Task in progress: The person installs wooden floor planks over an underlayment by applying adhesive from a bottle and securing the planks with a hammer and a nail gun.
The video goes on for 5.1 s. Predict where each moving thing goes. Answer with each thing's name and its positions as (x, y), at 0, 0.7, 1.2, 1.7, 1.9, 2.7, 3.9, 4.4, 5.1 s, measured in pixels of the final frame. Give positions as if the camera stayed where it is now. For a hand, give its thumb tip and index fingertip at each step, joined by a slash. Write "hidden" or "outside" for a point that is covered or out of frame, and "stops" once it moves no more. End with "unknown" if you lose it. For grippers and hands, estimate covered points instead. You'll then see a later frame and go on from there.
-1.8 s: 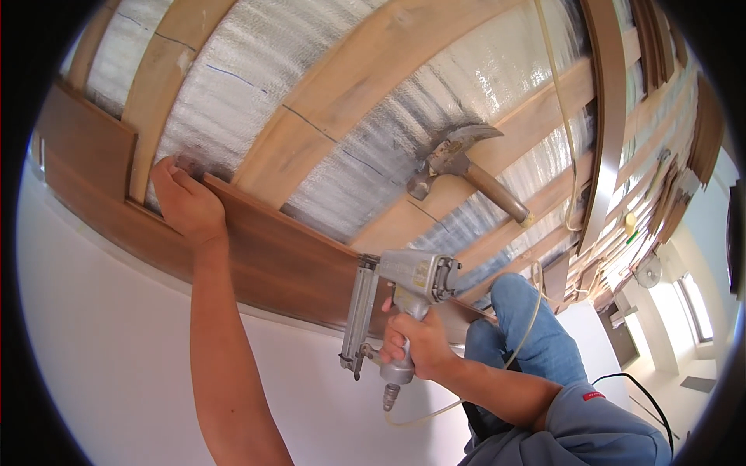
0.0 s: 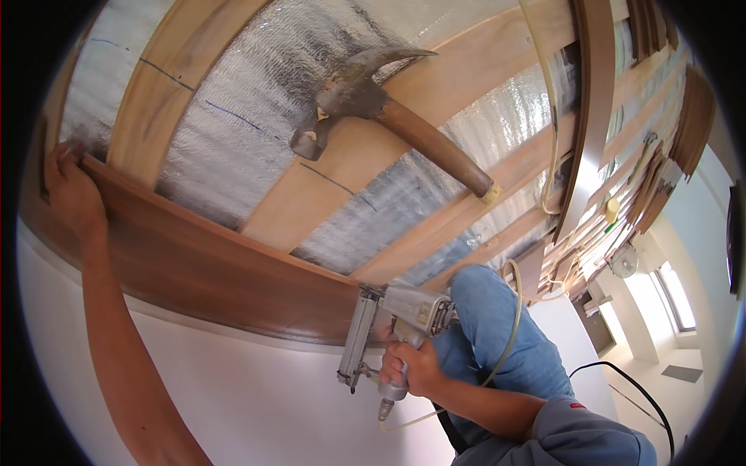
silver pneumatic nail gun: (404, 320) (417, 317) (470, 299) (578, 226) (545, 237) (528, 230) (637, 277) (623, 208) (629, 193)
long brown wooden floor plank: (593, 116) (593, 116) (593, 116) (593, 116) (593, 116) (593, 116) (593, 116) (593, 116) (574, 134)
left hand: (66, 157)/(66, 141) (62, 162)/(60, 144) (60, 164)/(55, 156) (339, 298)/(309, 296) (352, 298)/(323, 295) (338, 289)/(317, 292) (389, 281)/(359, 281) (433, 309)/(423, 302) (546, 219)/(538, 220)
right hand: (391, 348)/(381, 332) (405, 347)/(398, 335) (457, 330)/(460, 335) (579, 260)/(575, 263) (553, 260)/(555, 263) (538, 249)/(535, 238) (624, 290)/(644, 284) (616, 219)/(633, 212) (607, 196)/(616, 186)

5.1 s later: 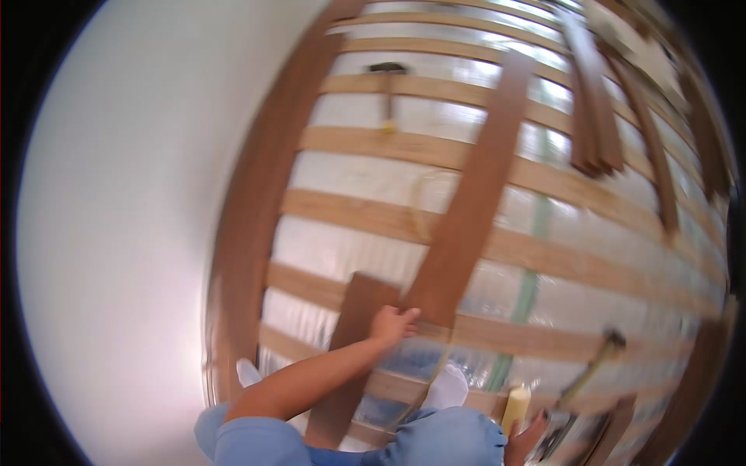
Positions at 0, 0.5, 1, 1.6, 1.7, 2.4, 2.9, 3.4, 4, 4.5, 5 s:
yellow glue squeeze bottle: (515, 411) hidden hidden (535, 270) (475, 245) (220, 311) (208, 323) (287, 226) (440, 87) (505, 39) (313, 121)
long brown wooden floor plank: (480, 192) (493, 180) (425, 193) (367, 266) (366, 266) (368, 280) (363, 290) (354, 294) (355, 268) (353, 302) (368, 272)
left hand: (418, 309)/(410, 316) (447, 295)/(445, 296) (330, 294)/(340, 279) (297, 355)/(300, 340) (298, 360)/(299, 343) (293, 359)/(283, 346) (293, 358)/(282, 346) (287, 358)/(281, 350) (287, 369)/(281, 364) (298, 370)/(295, 362) (307, 368)/(300, 350)
right hand: (519, 423)/(540, 414) (545, 379)/(560, 366) (561, 370)/(573, 355) (544, 258)/(553, 244) (485, 224)/(495, 215) (213, 310)/(230, 296) (216, 334)/(222, 320) (293, 238)/(297, 218) (433, 94)/(436, 76) (489, 51)/(494, 39) (296, 106)/(309, 112)

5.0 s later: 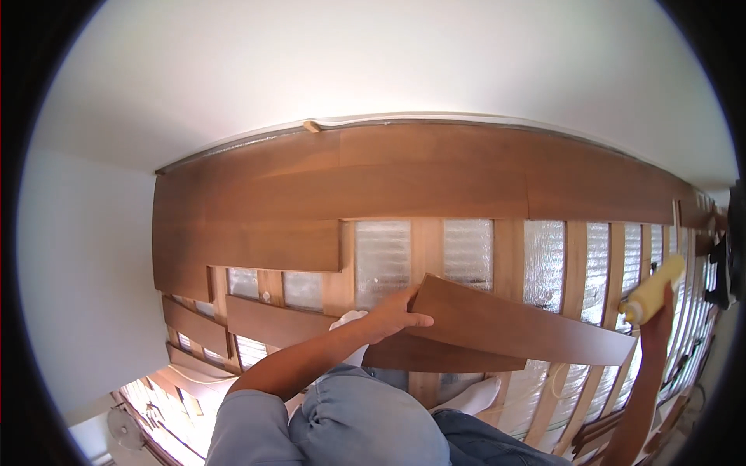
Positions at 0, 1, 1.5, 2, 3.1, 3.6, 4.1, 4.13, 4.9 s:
yellow glue squeeze bottle: (654, 290) (400, 214) (406, 229) (354, 237) (521, 422) stops
long brown wooden floor plank: (525, 329) (545, 307) (547, 311) (516, 325) (546, 310) (534, 316) (518, 272) (516, 269) (496, 248)
left hand: (431, 323)/(433, 290) (499, 334)/(510, 296) (501, 346)/(516, 306) (484, 340)/(497, 296) (413, 285)/(418, 266) (425, 310)/(431, 275) (376, 286)/(383, 280) (374, 284)/(380, 279) (361, 275)/(368, 276)
right hand: (669, 287)/(657, 278) (382, 235)/(409, 206) (396, 256)/(417, 226) (408, 266)/(407, 239) (557, 383)/(548, 382) (593, 357)/(585, 351) (607, 293)/(601, 285) (606, 287)/(599, 280) (582, 259)/(573, 253)

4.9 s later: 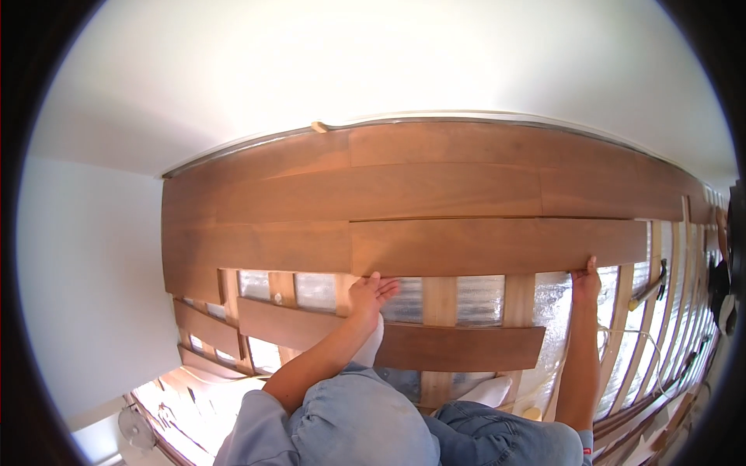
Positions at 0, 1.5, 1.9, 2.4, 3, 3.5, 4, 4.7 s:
claw hammer with brown wooden handle: (648, 290) (657, 289) (621, 321) (585, 297) (585, 332) (594, 317) (588, 292) (590, 295)
long brown wooden floor plank: (507, 246) (563, 244) (562, 243) (559, 242) (522, 243) (523, 244) (518, 244) (503, 241)
left hand: (372, 275)/(380, 276) (559, 251)/(574, 226) unknown
right hand: (593, 256)/(584, 250) (642, 294)/(640, 298) (621, 317)/(616, 317) (584, 288)/(580, 292) (581, 337)/(588, 327) (583, 322)/(589, 313) (574, 306)/(581, 292) (577, 308)/(581, 292)

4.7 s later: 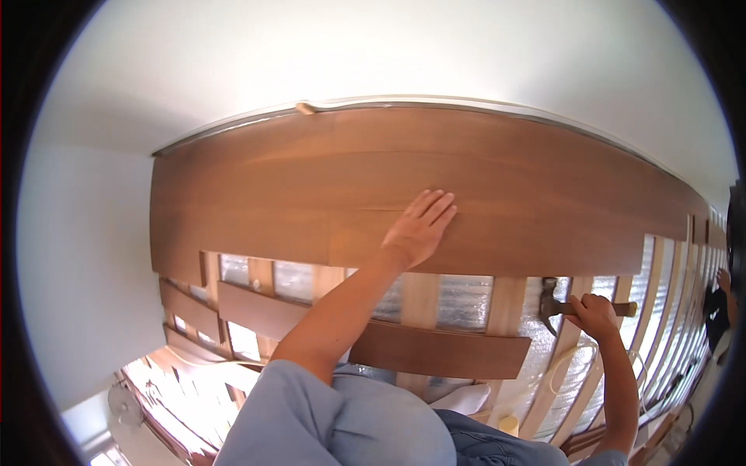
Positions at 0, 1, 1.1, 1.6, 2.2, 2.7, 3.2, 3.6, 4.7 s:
claw hammer with brown wooden handle: (583, 309) (587, 310) (587, 310) (613, 331) (654, 272) (657, 284) (584, 351) (515, 340) (525, 399)
long brown wooden floor plank: (495, 242) (487, 246) (488, 246) (549, 243) (518, 243) (503, 246) (489, 242) stops
left hand: (438, 227)/(450, 206) (451, 238)/(453, 209) (451, 239)/(453, 210) (504, 240)/(519, 211) (527, 242)/(538, 217) (530, 243)/(540, 217) (446, 266)/(455, 231) (288, 312)/(276, 288) (299, 342)/(286, 318)
right hand: (567, 320)/(574, 303) (575, 320)/(581, 304) (575, 318)/(580, 302) (607, 337)/(612, 330) (652, 268)/(652, 273) (650, 286)/(648, 290) (580, 339)/(582, 344) (509, 339)/(520, 327) (512, 386)/(523, 385)

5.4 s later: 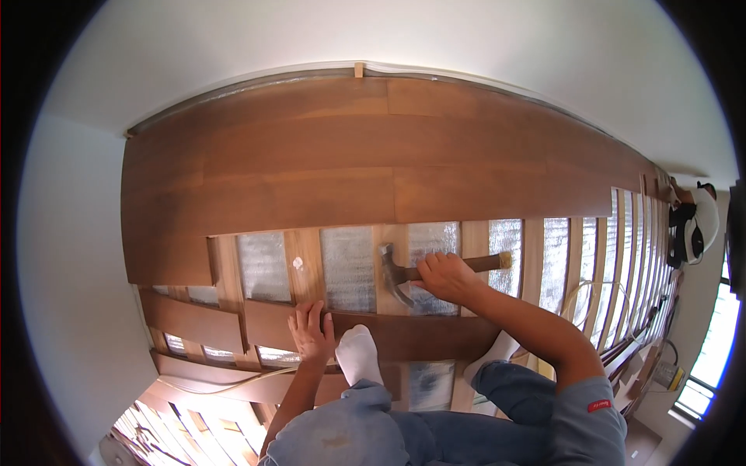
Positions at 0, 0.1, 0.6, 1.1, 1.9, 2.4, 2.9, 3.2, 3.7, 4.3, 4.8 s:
claw hammer with brown wooden handle: (438, 270) (441, 260) (443, 262) (439, 254) (446, 257) (450, 255) (472, 262) (536, 296) (570, 295) (616, 267) (612, 222)
left hand: (326, 315)/(320, 303) (326, 315)/(321, 304) (325, 314)/(324, 309) (326, 315)/(324, 309) (324, 315)/(323, 310) (324, 316)/(322, 310) (348, 289)/(350, 280) (383, 227)/(390, 217) (371, 225)/(379, 210) (373, 228)/(388, 203) (367, 228)/(378, 207)
right hand: (415, 281)/(427, 265) (412, 274)/(430, 260) (414, 278)/(434, 261) (407, 271)/(427, 257) (418, 271)/(440, 257) (420, 271)/(441, 257) (453, 273)/(461, 260) (536, 308)/(539, 294) (563, 297)/(569, 294) (612, 272)/(616, 270) (614, 230)/(613, 222)

